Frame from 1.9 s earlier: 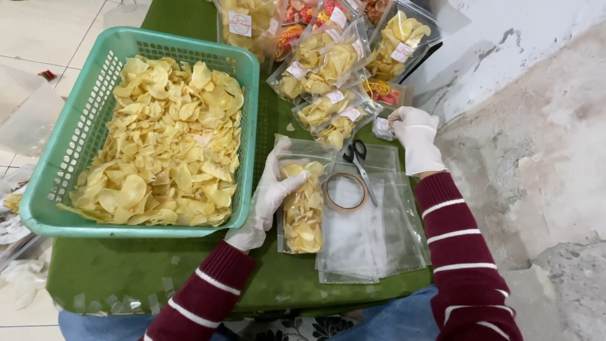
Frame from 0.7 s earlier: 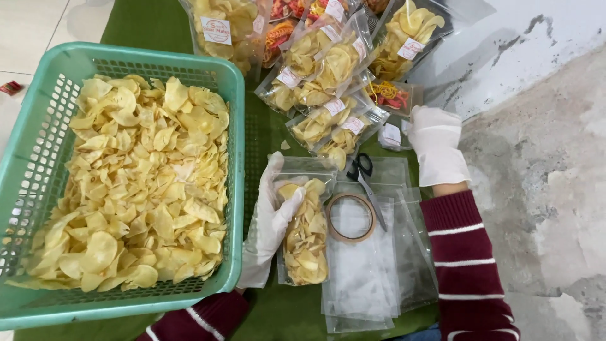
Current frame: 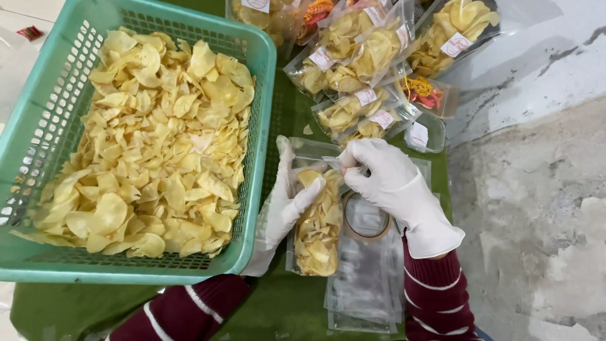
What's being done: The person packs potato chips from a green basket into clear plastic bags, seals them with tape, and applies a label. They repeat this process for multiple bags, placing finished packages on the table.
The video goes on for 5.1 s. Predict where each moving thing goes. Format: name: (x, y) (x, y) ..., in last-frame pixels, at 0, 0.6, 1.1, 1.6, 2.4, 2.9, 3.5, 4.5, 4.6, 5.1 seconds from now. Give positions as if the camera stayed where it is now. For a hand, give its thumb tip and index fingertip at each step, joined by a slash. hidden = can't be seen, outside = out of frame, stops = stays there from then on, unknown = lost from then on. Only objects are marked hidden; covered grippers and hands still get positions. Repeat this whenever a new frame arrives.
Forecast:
clear bag of potato chips: (316, 212) (319, 217) (318, 214) (311, 215) (315, 216) (314, 217) (314, 218) (325, 252) stops
small white printed label: (331, 160) (319, 176) (333, 180) (326, 189) (324, 187) (322, 187) (322, 189) (326, 193) stops
roll of clear tape: (366, 216) (366, 216) (366, 216) (366, 216) (366, 216) (366, 216) (366, 216) (367, 213) (368, 210) (383, 238)
left hand: (319, 179)/(277, 133) (317, 182)/(287, 137) (303, 176)/(284, 142) (302, 171)/(270, 124) (324, 187)/(305, 140) (310, 177)/(303, 143) (306, 175)/(301, 145) (325, 200)/(320, 162) (332, 211)/(329, 169) (366, 259)/(367, 207)
right hand: (346, 175)/(352, 174) (321, 185)/(322, 174) (335, 176)/(330, 171) (330, 184)/(323, 174) (338, 164)/(324, 146) (345, 189)/(318, 146) (341, 188)/(317, 147) (363, 243)/(373, 233) (363, 235)/(370, 227) (417, 269)/(407, 251)

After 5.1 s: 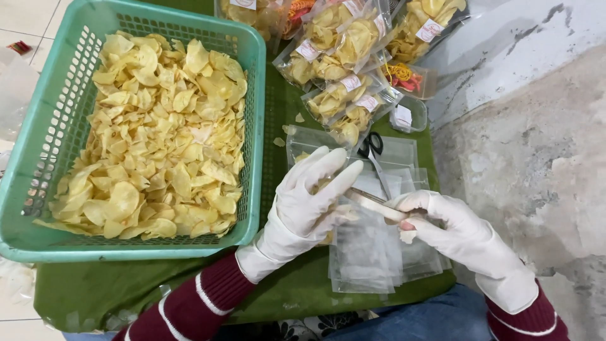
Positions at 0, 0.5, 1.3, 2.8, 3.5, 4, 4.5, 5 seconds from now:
roll of clear tape: (373, 203) (377, 201) (364, 210) (353, 243) (368, 265) (375, 267) (354, 247) (331, 234)
left hand: (358, 213)/(356, 165) (330, 215)/(339, 172) (338, 195)/(339, 193) (348, 205)/(347, 216) (362, 235)/(368, 202) (387, 269)/(378, 249) (368, 231)/(363, 218) (347, 210)/(349, 202)
right hand: (405, 227)/(396, 212) (404, 226)/(400, 221) (398, 221)/(395, 196) (392, 222)/(397, 228) (400, 251)/(399, 261) (387, 257)/(389, 265) (381, 256)/(400, 187) (345, 262)/(351, 222)

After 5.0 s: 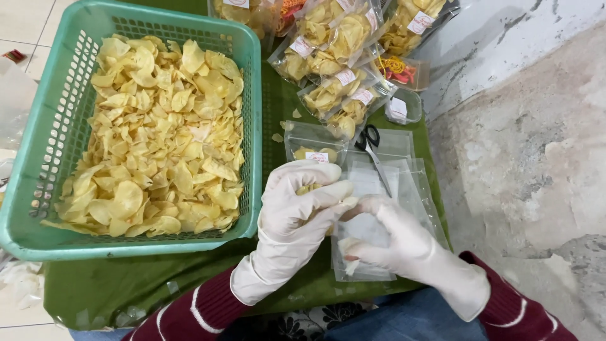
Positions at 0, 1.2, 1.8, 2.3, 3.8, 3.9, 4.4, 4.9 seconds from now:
clear bag of potato chips: (312, 161) (312, 161) (312, 161) (312, 161) (312, 161) (312, 161) (326, 187) (332, 190)
small white printed label: (316, 157) (316, 157) (316, 157) (316, 157) (316, 157) (316, 157) (316, 157) (325, 166)
roll of clear tape: (331, 220) (365, 171) (359, 163) (364, 164) (361, 172) (360, 173) hidden hidden
left hand: (346, 196)/(348, 188) (318, 166)/(312, 162) (311, 156)/(309, 166) (304, 145)/(300, 159) (301, 153)/(292, 169) (301, 154)/(293, 169) (302, 155)/(294, 156) (314, 159)/(316, 138)
right hand: (346, 251)/(350, 211) (383, 188)/(377, 171) (370, 164)/(360, 141) (373, 159)/(364, 138) (358, 175)/(343, 162) (355, 173)/(340, 162) (348, 168)/(334, 162) (348, 171)/(336, 167)

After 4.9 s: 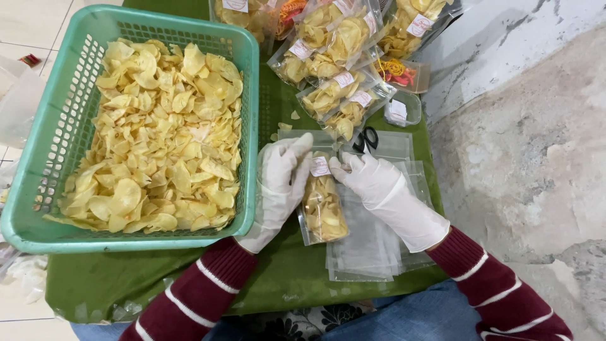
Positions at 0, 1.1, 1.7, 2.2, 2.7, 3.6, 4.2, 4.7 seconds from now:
black-handled scissors: (366, 143) (366, 143) (372, 134) (369, 133) (396, 147) (346, 169) (350, 166) (361, 165)
left hand: (309, 158)/(311, 137) (320, 181)/(331, 168) (317, 180)/(328, 170) (317, 180)/(328, 169) (317, 179)/(328, 167) (316, 181)/(326, 172) (315, 183)/(327, 171) (317, 182)/(330, 163)
right hand: (346, 172)/(334, 167) (374, 153)/(365, 143) (361, 137)/(366, 126) (361, 138)/(365, 128) (384, 131)/(388, 120) (346, 182)/(354, 149) (349, 175)/(360, 147) (363, 162)/(375, 140)

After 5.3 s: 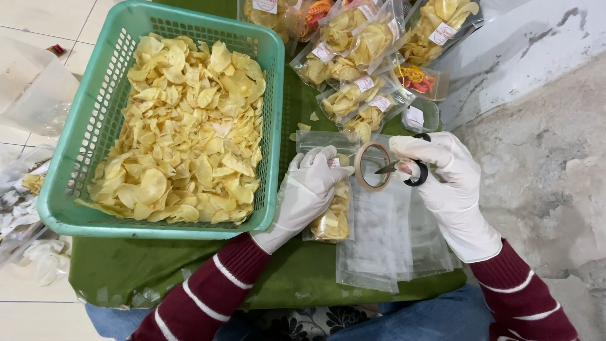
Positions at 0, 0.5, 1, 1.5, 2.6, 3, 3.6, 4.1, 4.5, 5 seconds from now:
black-handled scissors: (398, 165) (403, 179) (401, 178) stops
left hand: (337, 183)/(350, 172) (329, 183)/(347, 151) (288, 155)/(294, 130) (287, 156)/(291, 133) (282, 159)/(283, 136) (312, 151)/(289, 136) (317, 160)/(288, 131) stops
right hand: (389, 162)/(401, 144) (395, 164)/(395, 149) (363, 172)/(351, 147) (316, 171)/(324, 145) (313, 160)/(330, 137) (328, 157)/(345, 131) (345, 162)/(353, 140) (362, 165)/(340, 156) (322, 167)/(335, 137) (332, 179)/(319, 157)

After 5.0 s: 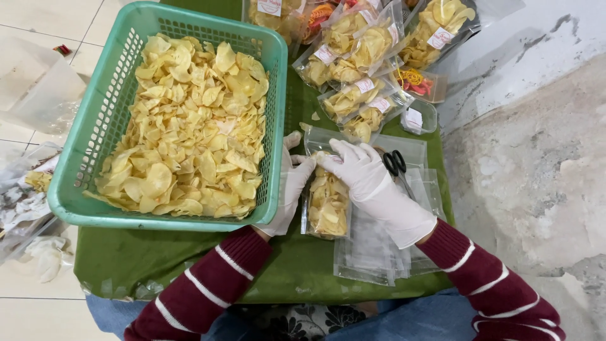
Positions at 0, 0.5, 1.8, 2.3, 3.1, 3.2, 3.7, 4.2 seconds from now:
clear bag of potato chips: (329, 186) (332, 185) (338, 181) (336, 185) (337, 183) (335, 183) (340, 184) (343, 184)
small white printed label: (338, 165) (340, 165) (347, 169) (345, 171) (342, 169) (340, 169) (347, 171) (356, 169)
left hand: (319, 156)/(295, 133) (320, 155)/(316, 154) (333, 153)/(324, 161) (329, 154)/(320, 167) (332, 153)/(320, 168) (331, 154)/(318, 170) (336, 154)/(324, 166) (318, 146)/(327, 164)
right hand: (333, 178)/(321, 156) (368, 153)/(365, 117) (365, 145)/(369, 136) (361, 144)/(365, 132) (347, 173)/(347, 150) (349, 169)/(351, 149) (378, 162)/(369, 137) (374, 153)/(396, 106)

